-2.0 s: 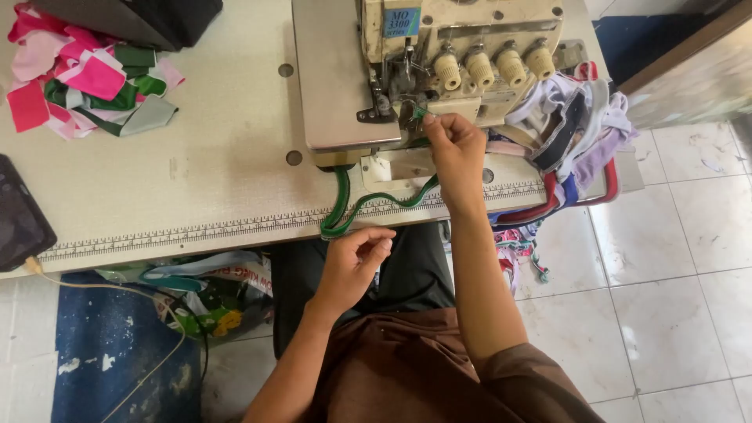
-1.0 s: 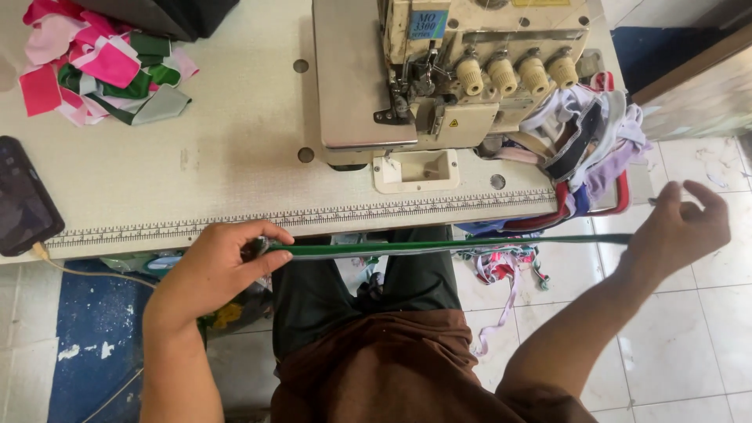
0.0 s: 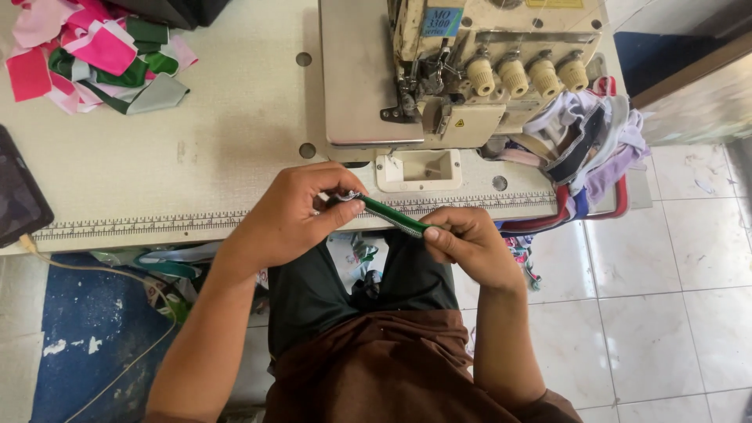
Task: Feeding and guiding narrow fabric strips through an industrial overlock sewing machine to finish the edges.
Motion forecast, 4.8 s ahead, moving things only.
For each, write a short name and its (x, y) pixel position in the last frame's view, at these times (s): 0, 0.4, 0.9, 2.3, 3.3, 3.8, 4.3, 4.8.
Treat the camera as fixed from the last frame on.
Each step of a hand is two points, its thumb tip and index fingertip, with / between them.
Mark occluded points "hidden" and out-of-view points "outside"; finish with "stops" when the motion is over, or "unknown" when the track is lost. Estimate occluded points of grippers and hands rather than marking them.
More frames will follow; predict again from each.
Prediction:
narrow green stitched strip: (397, 217) (421, 226) (413, 165) (420, 167) (422, 156) (422, 154) (415, 158) (415, 159)
small green fabric scrap: (345, 196) (309, 194) (303, 189) stops
left hand: (361, 201)/(366, 200) (334, 187)/(332, 176) (411, 152)/(401, 162) (412, 137)/(409, 136) (409, 125)/(406, 125) (405, 128)/(400, 133) (397, 128)/(393, 133) (395, 129)/(392, 132)
right hand: (427, 230)/(417, 234) (429, 226)/(418, 237) (419, 195)/(405, 188) (427, 193)/(414, 180) (425, 178)/(414, 173) (427, 182)/(414, 172) (419, 192)/(403, 185) (419, 186)/(404, 186)

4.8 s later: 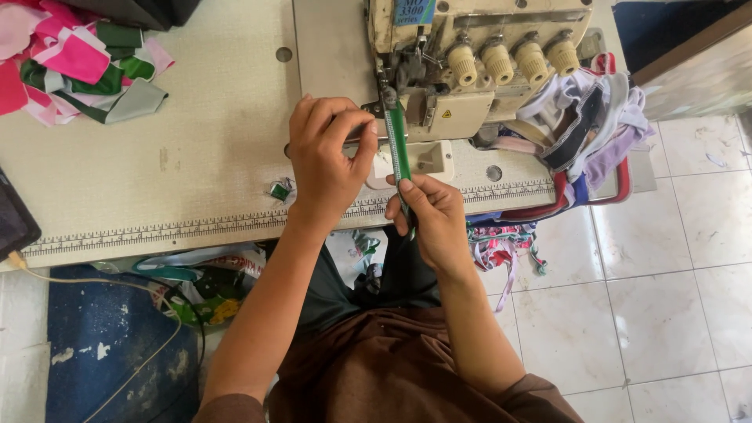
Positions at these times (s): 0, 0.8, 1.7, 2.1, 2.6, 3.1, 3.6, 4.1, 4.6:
narrow green stitched strip: (398, 150) (397, 135) (397, 127) (397, 126) (394, 124) (396, 124) (396, 126) (398, 127) (403, 133)
left hand: (373, 121)/(371, 124) (370, 124)/(367, 124) (367, 125)/(366, 125) (366, 126)/(365, 126) (366, 126)/(363, 127) (366, 126)/(364, 128) (366, 127)/(363, 129) (311, 56)/(322, 28) outside
right hand: (403, 179)/(388, 179) (402, 162)/(387, 166) (400, 144)/(385, 151) (398, 144)/(385, 150) (398, 141)/(385, 147) (399, 144)/(386, 149) (400, 145)/(387, 151) (402, 162)/(389, 168) (412, 192)/(402, 199)

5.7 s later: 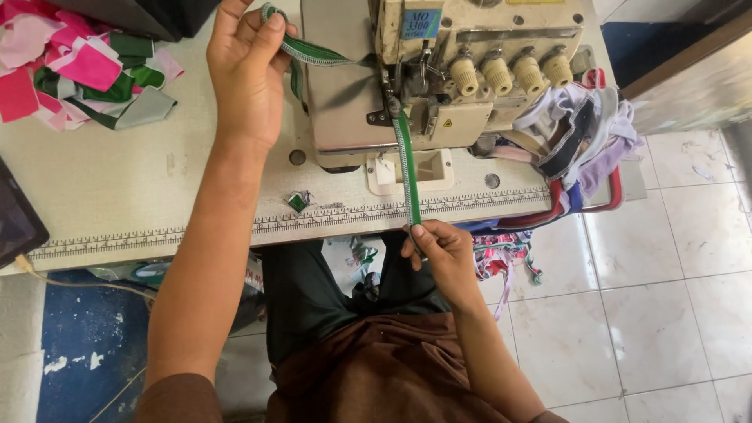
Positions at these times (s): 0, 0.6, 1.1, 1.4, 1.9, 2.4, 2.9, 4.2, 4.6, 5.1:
narrow green stitched strip: (399, 123) (351, 57) (337, 54) (325, 61) (315, 58) (300, 49) (301, 35) hidden (225, 58) (286, 244)
left hand: (281, 21)/outside (260, 29)/(240, 1) (241, 41)/(222, 13) (225, 62)/(207, 36) (226, 83)/(210, 61) (275, 110)/(251, 77) (343, 109)/(343, 84) unknown
right hand: (415, 228)/(404, 239) (410, 220)/(398, 226) (407, 203)/(396, 211) (409, 186)/(396, 189) (401, 167)/(389, 175) (399, 169)/(389, 176) (402, 157)/(394, 165) (434, 169)/(425, 180) (402, 179)/(396, 187) (356, 185)/(342, 162)

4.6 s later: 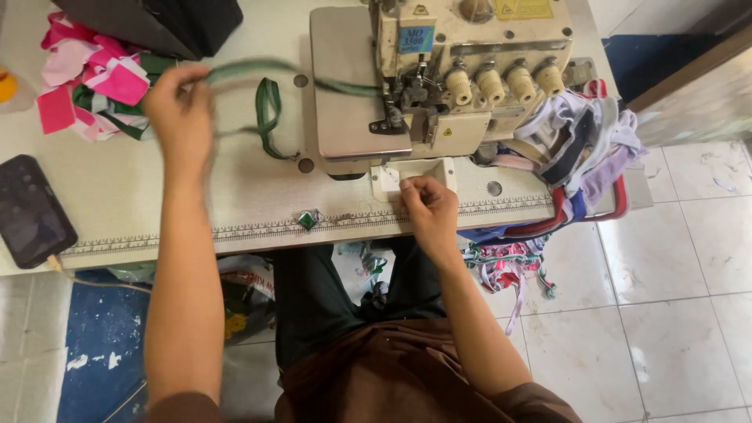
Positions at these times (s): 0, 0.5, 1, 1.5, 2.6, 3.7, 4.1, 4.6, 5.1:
narrow green stitched strip: (241, 71) (290, 245) (421, 244) (409, 234) (428, 197) (512, 158) stops
wide green and grey fabric strip: (129, 121) (129, 121) (129, 121) (129, 121) (129, 121) (129, 121) (170, 117) (261, 172) (295, 188)
left hand: (201, 86)/(207, 69) (244, 294)/(247, 274) (369, 289)/(378, 293) (227, 247)/(238, 243) (309, 224)/(323, 212) (211, 178)/(197, 152) (186, 145)/(187, 136) (349, 238)/(348, 230) (411, 293)/(410, 285)
right hand: (404, 183)/(399, 191) (358, 187)/(346, 166) (515, 149)/(505, 151) (650, 190)/(650, 192) (461, 233)/(460, 189) (675, 140)/(693, 141) (549, 242)/(548, 235) (379, 267)/(382, 224) (394, 302)/(374, 259)

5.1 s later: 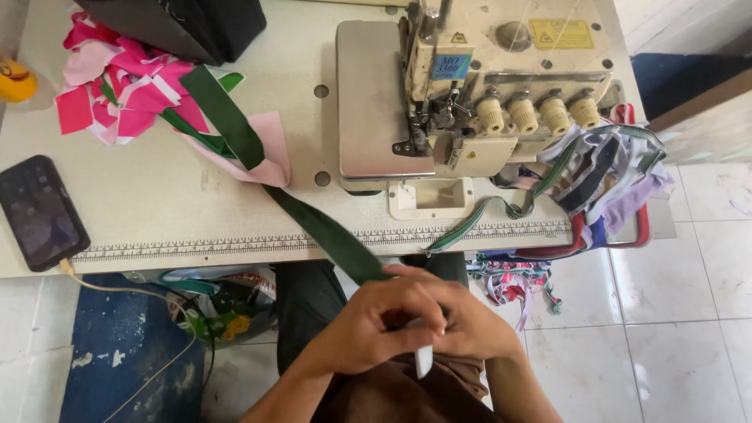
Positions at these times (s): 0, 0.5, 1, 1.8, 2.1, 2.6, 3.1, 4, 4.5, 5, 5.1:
wide green and grey fabric strip: (329, 235) (332, 287) (388, 242) (390, 233) (411, 231) (422, 234) (417, 223) (413, 177) (408, 156) (411, 177) (415, 180)
left hand: (434, 331)/(433, 322) (341, 235)/(338, 188) (374, 189)/(386, 173) (396, 143)/(380, 131) (408, 139)/(392, 120) (407, 140)/(392, 117) (403, 127)/(389, 100) unknown
right hand: (415, 338)/(393, 288) (389, 346)/(386, 342) (370, 267)/(360, 265) (397, 328)/(366, 333) (414, 322)/(380, 330) (427, 323)/(391, 327) (422, 311)/(391, 317) (416, 260)/(387, 269) (412, 206)/(381, 209) (416, 215)/(391, 224) (416, 227)/(396, 238)

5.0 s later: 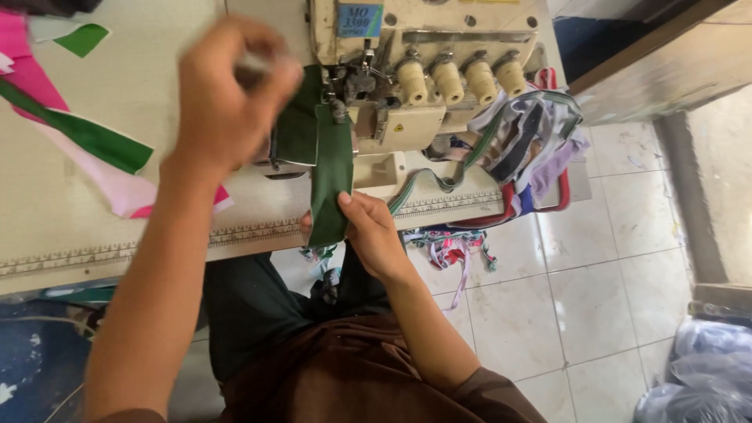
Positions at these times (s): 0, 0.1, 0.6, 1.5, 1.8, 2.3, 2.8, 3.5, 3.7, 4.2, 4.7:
wide green and grey fabric strip: (331, 153) (335, 156) (340, 180) (347, 178) (348, 168) (344, 147) (344, 136) (340, 135) (345, 155) (352, 177) (348, 162)
left hand: (314, 105)/(296, 78) (320, 159)/(303, 105) (258, 163)/(259, 151) (319, 72)/(316, 34) (315, 57)/(314, 13) (305, 16)/outside outside outside (302, 36)/(311, 20) (328, 59)/(320, 8) (316, 11)/outside
right hand: (341, 195)/(316, 207) (342, 209)/(322, 223) (351, 243)/(338, 253) (356, 270)/(336, 290) (355, 260)/(335, 282) (353, 240)/(331, 263) (351, 216)/(328, 241) (345, 179)/(335, 192) (346, 244)/(338, 248) (359, 292)/(346, 307) (355, 270)/(344, 280)

